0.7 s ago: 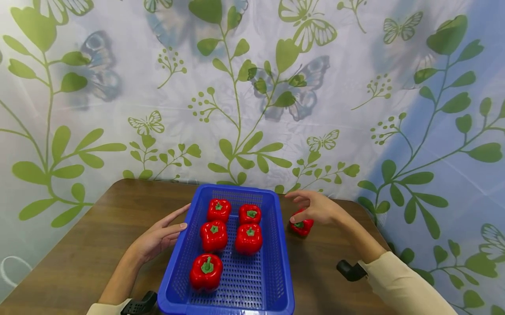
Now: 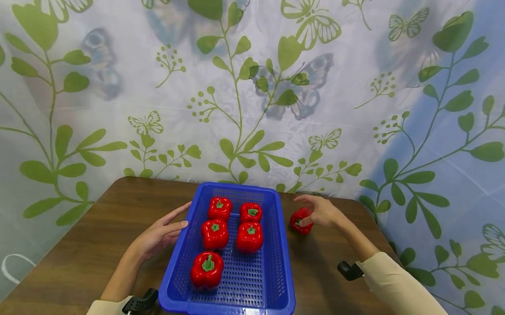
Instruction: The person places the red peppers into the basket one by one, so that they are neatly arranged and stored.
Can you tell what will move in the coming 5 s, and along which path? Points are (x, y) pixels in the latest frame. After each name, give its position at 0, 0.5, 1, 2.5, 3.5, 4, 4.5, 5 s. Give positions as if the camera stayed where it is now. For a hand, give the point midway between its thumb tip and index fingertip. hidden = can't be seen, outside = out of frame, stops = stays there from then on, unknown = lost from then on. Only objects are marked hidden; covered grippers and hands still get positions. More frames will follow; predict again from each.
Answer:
red bell pepper: (301, 221) (301, 221) (301, 222) (299, 220) (300, 214) (299, 208) (294, 201) (285, 202)
right hand: (299, 213) (300, 217) (302, 223) (301, 220) (302, 214) (301, 206) (296, 200) (287, 200)

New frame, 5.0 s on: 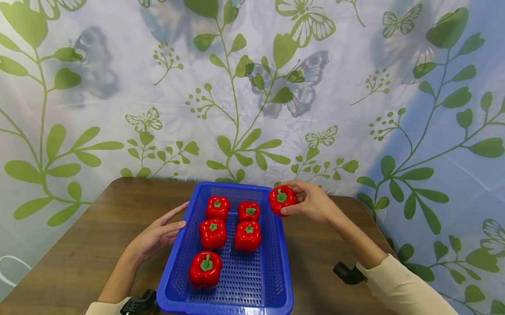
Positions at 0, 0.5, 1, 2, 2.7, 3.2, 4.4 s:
red bell pepper: (282, 200) (275, 205) (267, 210) (263, 224) (261, 235) (258, 246) (247, 265)
right hand: (285, 198) (278, 204) (269, 208) (263, 222) (260, 233) (257, 242) (247, 265)

